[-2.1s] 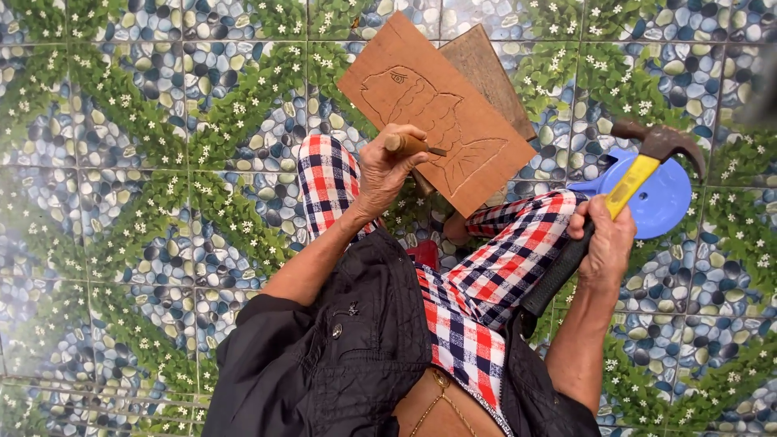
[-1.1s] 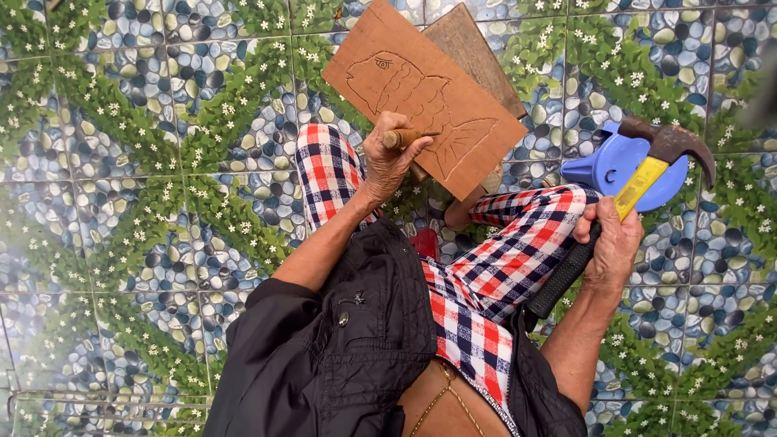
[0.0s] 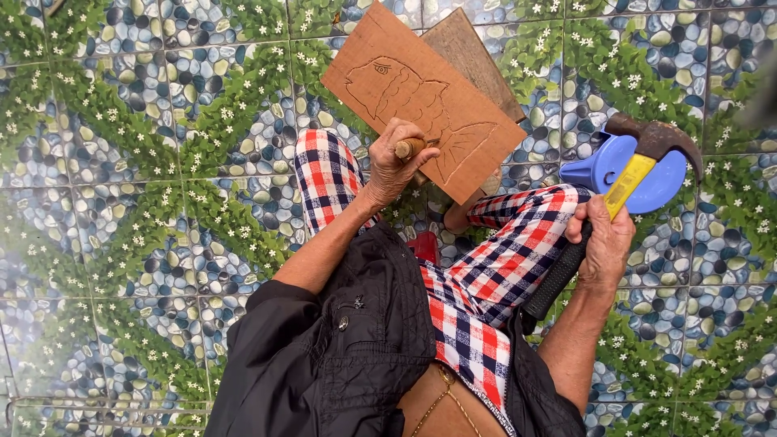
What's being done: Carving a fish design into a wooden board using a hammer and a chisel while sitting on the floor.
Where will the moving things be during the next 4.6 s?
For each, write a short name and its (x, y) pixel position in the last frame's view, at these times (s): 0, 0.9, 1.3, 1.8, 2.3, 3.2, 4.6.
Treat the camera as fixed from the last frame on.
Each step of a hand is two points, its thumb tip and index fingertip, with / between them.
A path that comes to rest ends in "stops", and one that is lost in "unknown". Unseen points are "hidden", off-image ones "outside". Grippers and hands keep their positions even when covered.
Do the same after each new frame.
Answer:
yellow-handled claw hammer: (626, 186) (608, 178) (463, 232) (437, 219) (439, 240) (516, 198) (487, 205)
wooden-handled chisel: (414, 146) (417, 139) (425, 144) (423, 147) (425, 146) (431, 136) (428, 140)
left hand: (439, 149)/(422, 139) (441, 140)/(424, 134) (434, 146)/(438, 140) (444, 149)/(434, 140) (448, 145)/(438, 134) (452, 138)/(442, 132) (445, 138)/(448, 129)
right hand: (597, 195)/(593, 202) (577, 192)/(567, 208) (458, 241)/(461, 233) (444, 235)/(446, 227) (442, 251)/(447, 236) (501, 217)/(499, 216) (478, 222)/(478, 221)

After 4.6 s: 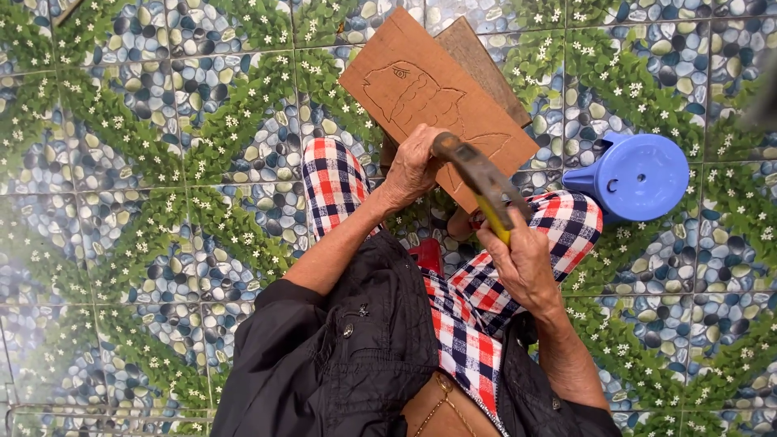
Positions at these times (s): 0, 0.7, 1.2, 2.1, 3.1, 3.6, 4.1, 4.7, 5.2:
yellow-handled claw hammer: (494, 216) (590, 212) stops
wooden-handled chisel: (435, 151) (409, 153) (412, 153) (376, 141) (411, 177) (409, 182) (413, 190) (418, 184) (417, 183)
left hand: (451, 148)/(455, 140) (431, 153)/(414, 150) (433, 152)/(417, 145) (372, 129)/(373, 131) (427, 186)/(427, 183) (418, 187)/(421, 177) (423, 190)/(431, 183) (427, 184)/(432, 173) (427, 185)/(431, 175)
right hand: (486, 232)/(485, 231) (566, 225)/(560, 235) (571, 221)/(565, 234) stops

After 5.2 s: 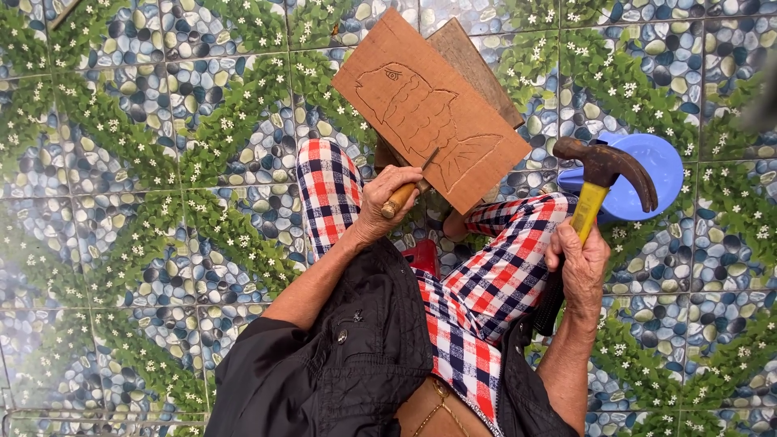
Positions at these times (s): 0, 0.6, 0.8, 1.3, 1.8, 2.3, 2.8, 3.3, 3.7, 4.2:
yellow-handled claw hammer: (586, 210) (575, 214) (493, 253) (443, 263) (445, 259) (441, 276) (440, 261) (447, 262) (513, 254) (522, 249)
wooden-handled chisel: (409, 186) (411, 186) (412, 183) (419, 183) (422, 182) (425, 177) (425, 178) (425, 180) (407, 177) (412, 183)
left hand: (419, 187)/(423, 177) (423, 185)/(426, 174) (423, 184)/(426, 173) (432, 181)/(434, 167) (433, 182)/(435, 171) (435, 178)/(437, 166) (437, 175)/(439, 166) (437, 176)/(438, 168) (422, 173)/(421, 165) (425, 181)/(425, 173)
right hand: (566, 224)/(559, 234) (556, 228)/(549, 234) (500, 260)/(495, 261) (449, 277)/(455, 266) (457, 270)/(461, 265) (449, 281)/(453, 271) (454, 269)/(460, 263) (458, 273)/(464, 267) (496, 261)/(504, 263) (501, 259)/(506, 257)

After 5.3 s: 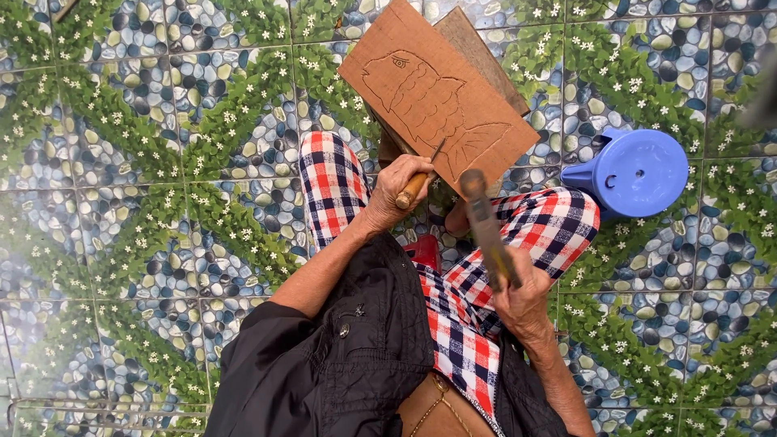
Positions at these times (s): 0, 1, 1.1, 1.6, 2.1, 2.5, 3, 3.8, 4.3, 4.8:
yellow-handled claw hammer: (494, 252) (443, 256) (444, 268) (440, 260) (442, 261) (439, 262) (436, 256) (439, 252) (443, 254) (448, 257)
right hand: (497, 269)/(500, 258) (453, 266)/(459, 259) (452, 275)/(459, 265) (452, 270)/(457, 261) (455, 270)/(458, 262) (452, 271)/(456, 263) (449, 265)/(454, 257) (451, 263)/(455, 255) (456, 265)/(459, 259) (457, 269)/(460, 262)

